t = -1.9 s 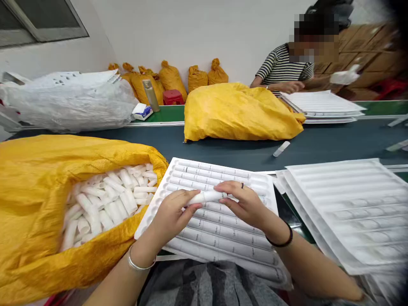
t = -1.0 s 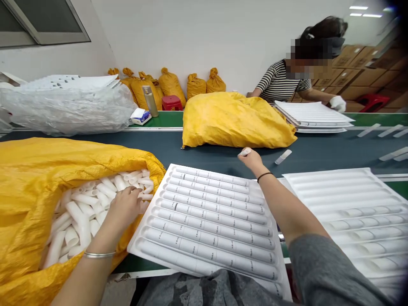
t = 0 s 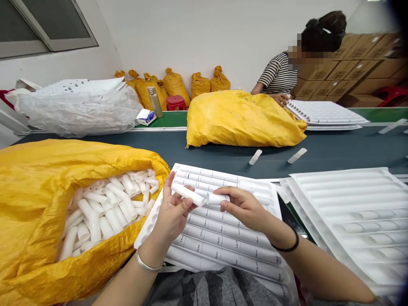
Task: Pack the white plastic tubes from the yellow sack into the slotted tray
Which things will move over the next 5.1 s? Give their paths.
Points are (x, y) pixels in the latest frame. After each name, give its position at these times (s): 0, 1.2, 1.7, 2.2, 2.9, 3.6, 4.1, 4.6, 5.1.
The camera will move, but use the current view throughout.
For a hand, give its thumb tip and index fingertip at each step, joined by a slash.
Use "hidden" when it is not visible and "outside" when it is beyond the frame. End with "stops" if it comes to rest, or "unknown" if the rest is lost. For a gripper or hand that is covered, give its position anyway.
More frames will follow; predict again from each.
white printed tube: (218, 199) (241, 151) (281, 159) stops
white printed tube: hidden hidden hidden hidden (175, 208) (181, 211) (230, 155) (254, 155) (254, 155)
plain white plastic tube: hidden hidden (142, 198) (174, 190) (186, 201) hidden hidden hidden hidden
left hand: (190, 196)/(176, 176) (141, 208)/(147, 203) (147, 200)/(147, 194) (172, 190)/(162, 175) (191, 202)/(192, 195) (198, 213)/(201, 194) unknown
right hand: (221, 202)/(214, 194) (234, 157)/(236, 156) (239, 173)/(240, 173) unknown

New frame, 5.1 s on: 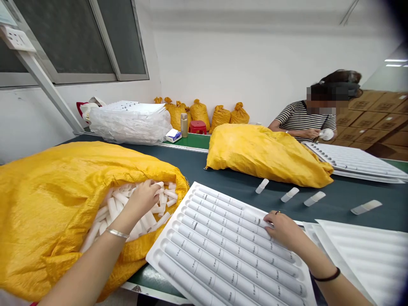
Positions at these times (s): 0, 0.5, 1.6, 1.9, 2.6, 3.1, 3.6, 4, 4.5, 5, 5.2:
white printed tube: (269, 224) hidden (256, 207) (267, 188) (265, 192) stops
white printed tube: hidden hidden hidden hidden (258, 220) hidden (227, 215) (224, 213) (220, 226) (255, 190) (270, 194)
plain white plastic tube: (156, 186) (202, 210) hidden hidden hidden hidden hidden hidden hidden hidden hidden
plain white plastic tube: hidden hidden hidden hidden (175, 199) (211, 214) (207, 215) hidden hidden hidden hidden
plain white plastic tube: hidden hidden hidden hidden hidden hidden hidden hidden hidden (153, 223) (166, 216)
left hand: (157, 194)/(160, 189) (191, 209)/(190, 202) (201, 229)/(201, 206) (154, 204)/(152, 199) (178, 203)/(178, 194) (210, 220)/(217, 206) (204, 220)/(210, 208) (203, 226)/(216, 216) (201, 232)/(209, 217) (150, 224)/(154, 218) (165, 220)/(169, 210)
right hand: (268, 226)/(265, 225) (241, 218)/(237, 207) (237, 213)/(237, 206) (255, 188)/(258, 187) (256, 220)/(253, 216) (240, 222)/(233, 210) (239, 220)/(232, 207) (240, 219)/(232, 215) (224, 234)/(222, 226) (254, 192)/(258, 192) (246, 200)/(247, 200)

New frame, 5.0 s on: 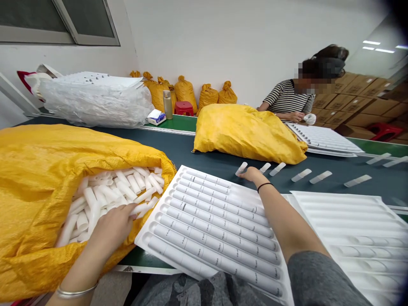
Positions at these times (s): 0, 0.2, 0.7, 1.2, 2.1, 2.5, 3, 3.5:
white printed tube: (242, 169) (256, 171) stops
white printed tube: hidden (234, 180) (202, 203) (214, 201) (203, 202) (202, 200) (227, 163) (238, 166)
plain white plastic tube: (138, 209) (151, 202) (179, 199) (182, 202) (190, 206) hidden hidden hidden
plain white plastic tube: hidden hidden hidden hidden hidden hidden (155, 186) (163, 197)
left hand: (136, 211)/(140, 205) (150, 205)/(154, 195) (177, 203)/(182, 191) (186, 209)/(181, 196) (186, 213)/(194, 198) (187, 214)/(194, 200) (159, 194)/(158, 184) (160, 197)/(165, 188)
right hand: (240, 171)/(243, 172) (232, 179)/(233, 179) (214, 198)/(207, 191) (220, 203)/(210, 192) (214, 198)/(208, 195) (212, 207)/(204, 193) (223, 171)/(224, 168) (228, 182)/(230, 184)

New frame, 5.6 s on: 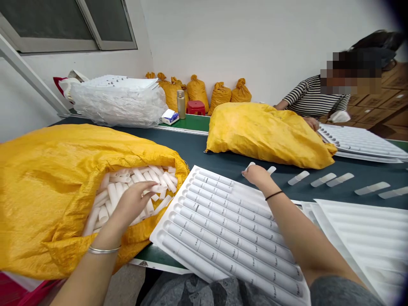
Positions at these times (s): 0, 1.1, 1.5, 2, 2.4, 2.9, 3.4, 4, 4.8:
white printed tube: (249, 168) (293, 181) stops
white printed tube: hidden (225, 204) (216, 208) (245, 169) (271, 178) stops
white printed tube: hidden hidden hidden hidden (224, 177) (215, 191) (215, 204) (206, 210) (246, 171)
plain white plastic tube: (155, 189) (201, 198) hidden hidden hidden hidden hidden hidden hidden
plain white plastic tube: hidden hidden hidden hidden (175, 185) (191, 192) (193, 200) hidden hidden
left hand: (154, 191)/(157, 185) (197, 206)/(203, 193) (201, 211)/(212, 199) (148, 191)/(154, 190) (172, 187)/(176, 182) (191, 198)/(195, 188) (194, 206)/(197, 193) (195, 211)/(204, 200) (142, 205)/(140, 197)
right hand: (238, 172)/(241, 174) (227, 197)/(220, 190) (222, 204)/(215, 202) (241, 170)/(243, 170) (224, 176)/(224, 176) (219, 193)/(213, 185) (224, 201)/(219, 190) (220, 205)/(214, 201) (239, 175)/(243, 178)

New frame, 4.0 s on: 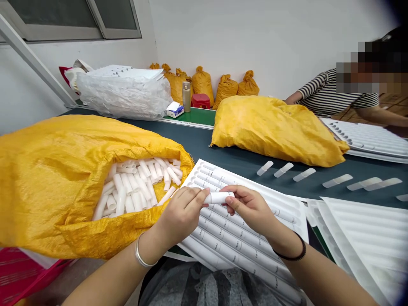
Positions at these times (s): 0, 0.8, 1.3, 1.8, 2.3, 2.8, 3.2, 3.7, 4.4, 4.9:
white printed tube: (221, 197) (253, 165) (267, 167) stops
white printed tube: hidden hidden (229, 193) (229, 197) (215, 203) (246, 164) (258, 168) stops
white printed tube: hidden hidden hidden hidden hidden hidden (210, 168) (212, 167) (215, 179) (212, 187)
plain white plastic tube: hidden (148, 192) (192, 192) (197, 193) hidden hidden hidden hidden hidden hidden
plain white plastic tube: hidden hidden hidden hidden hidden hidden (176, 185) (170, 180) (185, 187) (188, 192)
left hand: (201, 202)/(211, 191) (148, 195)/(146, 188) (192, 198)/(197, 186) (195, 199)/(199, 186) (202, 209)/(207, 195) (137, 191)/(143, 187) (173, 188)/(176, 178) (177, 187)/(155, 163) (183, 189)/(177, 180) (192, 198)/(191, 185)
right hand: (226, 197)/(220, 193) (244, 170)/(248, 173) (226, 191)/(221, 183) (229, 196)/(222, 186) (216, 205)/(212, 195) (241, 164)/(245, 164) (209, 166)/(211, 165) (211, 164)/(209, 163) (214, 184)/(211, 166) (218, 191)/(211, 181)

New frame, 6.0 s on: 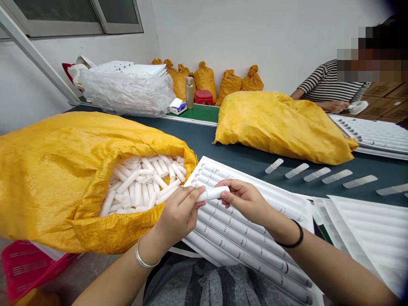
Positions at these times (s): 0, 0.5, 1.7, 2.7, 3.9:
white printed tube: (217, 193) hidden (277, 165) stops
white printed tube: hidden hidden (224, 184) (227, 187) (256, 159)
left hand: (199, 204)/(208, 190) (135, 178)/(132, 176) (201, 192)/(201, 183) (204, 197)/(210, 185) (155, 175)/(155, 176)

